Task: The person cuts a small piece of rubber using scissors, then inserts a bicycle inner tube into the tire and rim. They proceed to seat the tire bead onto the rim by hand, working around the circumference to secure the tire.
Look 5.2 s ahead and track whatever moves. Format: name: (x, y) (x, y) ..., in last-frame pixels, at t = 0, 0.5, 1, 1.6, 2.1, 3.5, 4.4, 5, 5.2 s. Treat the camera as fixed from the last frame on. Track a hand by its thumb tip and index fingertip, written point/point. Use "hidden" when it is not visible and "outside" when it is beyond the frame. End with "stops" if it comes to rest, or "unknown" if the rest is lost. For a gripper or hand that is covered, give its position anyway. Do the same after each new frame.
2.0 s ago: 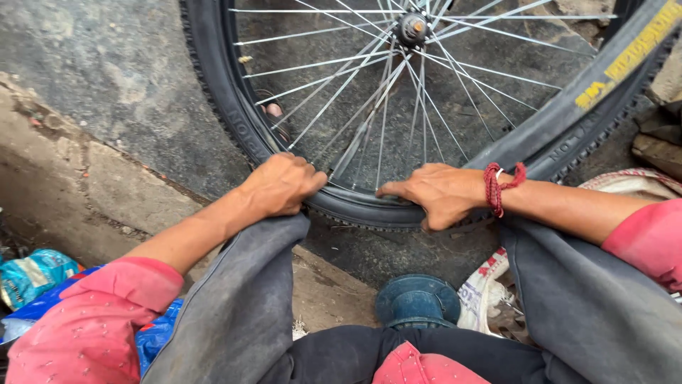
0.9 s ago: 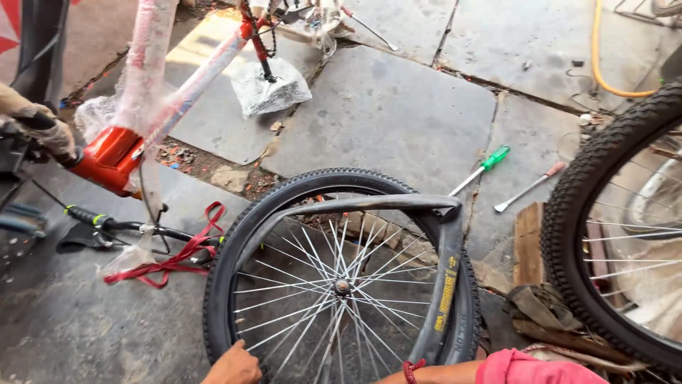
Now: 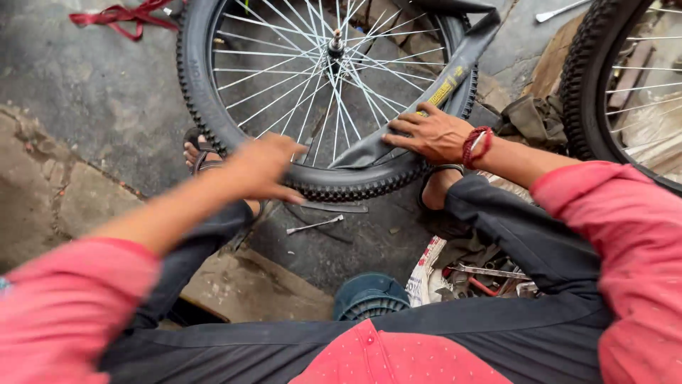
spoked bicycle wheel with black knobby tire: (336, 49) (331, 63) (325, 75) (324, 76) (323, 79) (333, 62) (327, 73) (324, 66) (325, 66)
gray rubber inner tube with yellow label: (448, 85) (438, 118) (455, 136) (459, 133) (453, 134) (454, 128) (442, 119) (413, 126) (411, 126)
left hand: (296, 200)/(302, 147) (293, 203)/(302, 177) (301, 217)/(305, 178) (303, 219)/(297, 206) (306, 214)/(299, 202) (320, 223)/(333, 180) (317, 225)/(317, 206) (320, 209)/(318, 180) (307, 190)/(316, 173)
right hand: (413, 143)/(385, 136) (392, 159)/(373, 151) (357, 205)/(345, 185) (352, 213)/(337, 200) (283, 181)/(254, 173) (392, 182)/(365, 172) (372, 209)/(354, 198) (394, 183)/(366, 174) (388, 178)/(364, 175)

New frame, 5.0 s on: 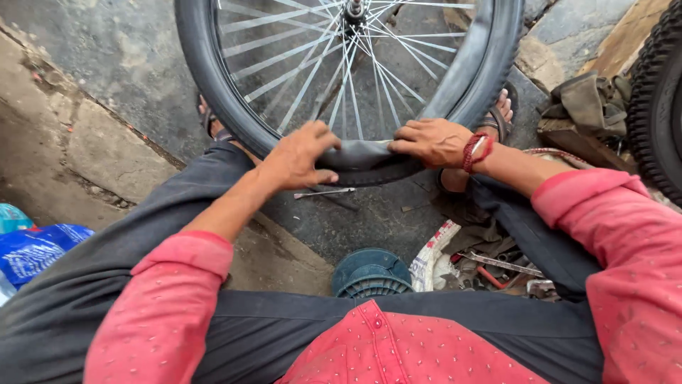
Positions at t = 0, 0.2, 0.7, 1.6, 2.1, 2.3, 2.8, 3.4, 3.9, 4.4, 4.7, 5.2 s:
spoked bicycle wheel with black knobby tire: (355, 11) (356, 11) (350, 24) (352, 25) (350, 29) (349, 24) (352, 20) (351, 25) (352, 23) (350, 25) (351, 25) (354, 30)
gray rubber inner tube with yellow label: (448, 94) (445, 94) (454, 93) (458, 87) (454, 89) (403, 137) (396, 133) hidden hidden hidden hidden hidden
left hand: (332, 175)/(334, 144) (321, 153)/(333, 136) (340, 187)/(343, 155) (337, 181)/(344, 167) (303, 183)/(316, 161) (297, 165)/(301, 136) (354, 186)/(359, 144) (356, 185)/(363, 164) (365, 184)/(368, 160) (378, 181)/(391, 153) (383, 188)/(396, 156) (384, 192)/(401, 159)
right hand: (416, 156)/(387, 143) (410, 150)/(385, 144) (412, 163)/(392, 146) (410, 171)/(385, 162) (393, 164)/(373, 141) (419, 140)/(403, 126) (404, 172)/(381, 135) (405, 181)/(386, 155) (423, 165)/(404, 138) (436, 167)/(422, 141) (437, 166)/(425, 138) (438, 171)/(439, 144)

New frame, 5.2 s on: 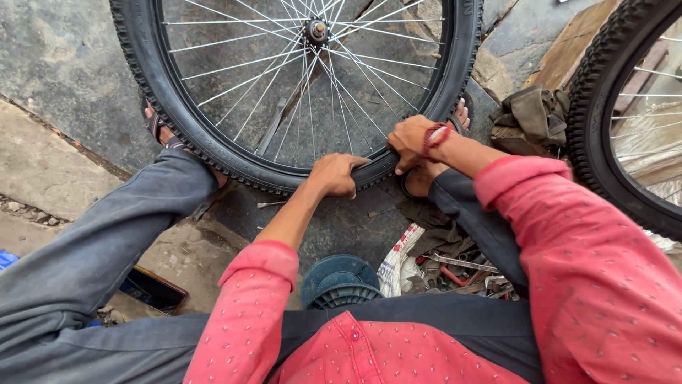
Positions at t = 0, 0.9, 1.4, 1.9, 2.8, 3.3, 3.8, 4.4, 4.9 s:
spoked bicycle wheel with black knobby tire: (317, 32) (318, 30) (316, 24) (319, 16) outside (354, 8) outside outside outside
left hand: (351, 196)/(366, 163) (353, 187)/(357, 174) (247, 128)/(211, 131) (257, 148)/(241, 139) unknown
right hand: (401, 174)/(401, 148) (403, 170)/(414, 143) (317, 155)/(316, 136) (284, 169)/(287, 153) outside outside outside outside (82, 81)/(53, 49)

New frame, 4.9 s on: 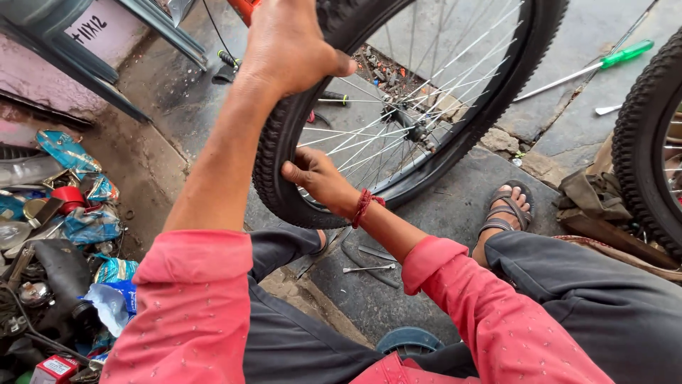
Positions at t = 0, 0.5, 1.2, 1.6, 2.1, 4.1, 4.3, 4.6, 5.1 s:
spoked bicycle wheel with black knobby tire: (403, 115) (406, 89) (398, 113) (397, 110) (403, 108) (417, 110) (410, 123) (403, 121) (398, 133)
left hand: (350, 67)/(316, 12) (370, 53)/outside (301, 106)/(306, 32) (313, 54)/outside (340, 57)/outside (357, 37)/outside (352, 119)/(312, 4) (344, 83)/outside (333, 110)/(280, 18)
right hand: (280, 165)/(269, 156) (368, 18)/(363, 51) outside/(388, 2) (355, 85)/(355, 75) (278, 129)/(272, 128) (326, 76)/(335, 36) (398, 7)/outside (360, 85)/(348, 88) (285, 147)/(253, 131)

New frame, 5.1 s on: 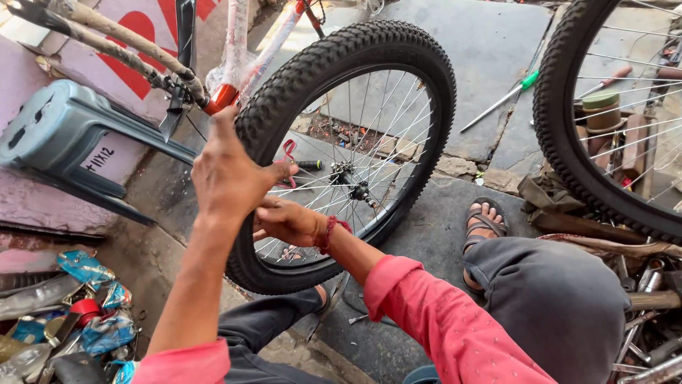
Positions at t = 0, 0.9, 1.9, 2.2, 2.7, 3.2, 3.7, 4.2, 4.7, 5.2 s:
spoked bicycle wheel with black knobby tire: (346, 176) (340, 177) (340, 183) (334, 173) (335, 171) (337, 177) (347, 177) (361, 156) (328, 217) (350, 194)
left hand: (286, 170)/(231, 115) (262, 171)/(244, 116) (282, 162)/(232, 106) (285, 173)/(229, 108) (258, 160)/(222, 91) (253, 178)/(229, 106) (269, 175)/(263, 98) (273, 145)/(235, 115) unknown
right hand: (257, 207)/(232, 201) (229, 217)/(226, 214) (238, 242)/(231, 228) (291, 110)/(287, 115) (256, 231)/(235, 215) (243, 217)/(228, 217) (237, 212)/(233, 210) (268, 225)/(267, 208) (282, 225)/(281, 219) (366, 313)/(369, 312)

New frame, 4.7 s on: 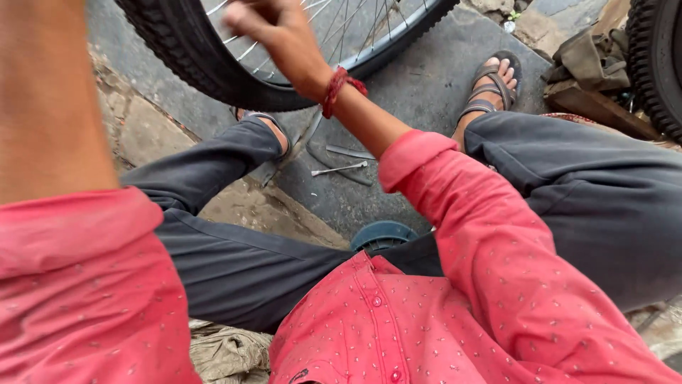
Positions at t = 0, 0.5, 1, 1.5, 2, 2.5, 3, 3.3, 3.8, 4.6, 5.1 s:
spoked bicycle wheel with black knobby tire: (309, 27) outside outside outside outside outside outside outside outside outside outside
small metal tire lever: (339, 169) (332, 166) (193, 37) (181, 48) (109, 87) (230, 40) (184, 77) (191, 111) (241, 63) (192, 98) (270, 70)
right hand: (235, 25)/(233, 13) (331, 160)/(334, 158) (220, 67)/(211, 71) (192, 72)/(183, 81) (99, 95)/(105, 98) (258, 74)/(247, 61) (147, 79)/(125, 77) (183, 125)/(194, 119) (270, 92)/(266, 81) (172, 90)/(180, 90) (289, 88)/(292, 83)

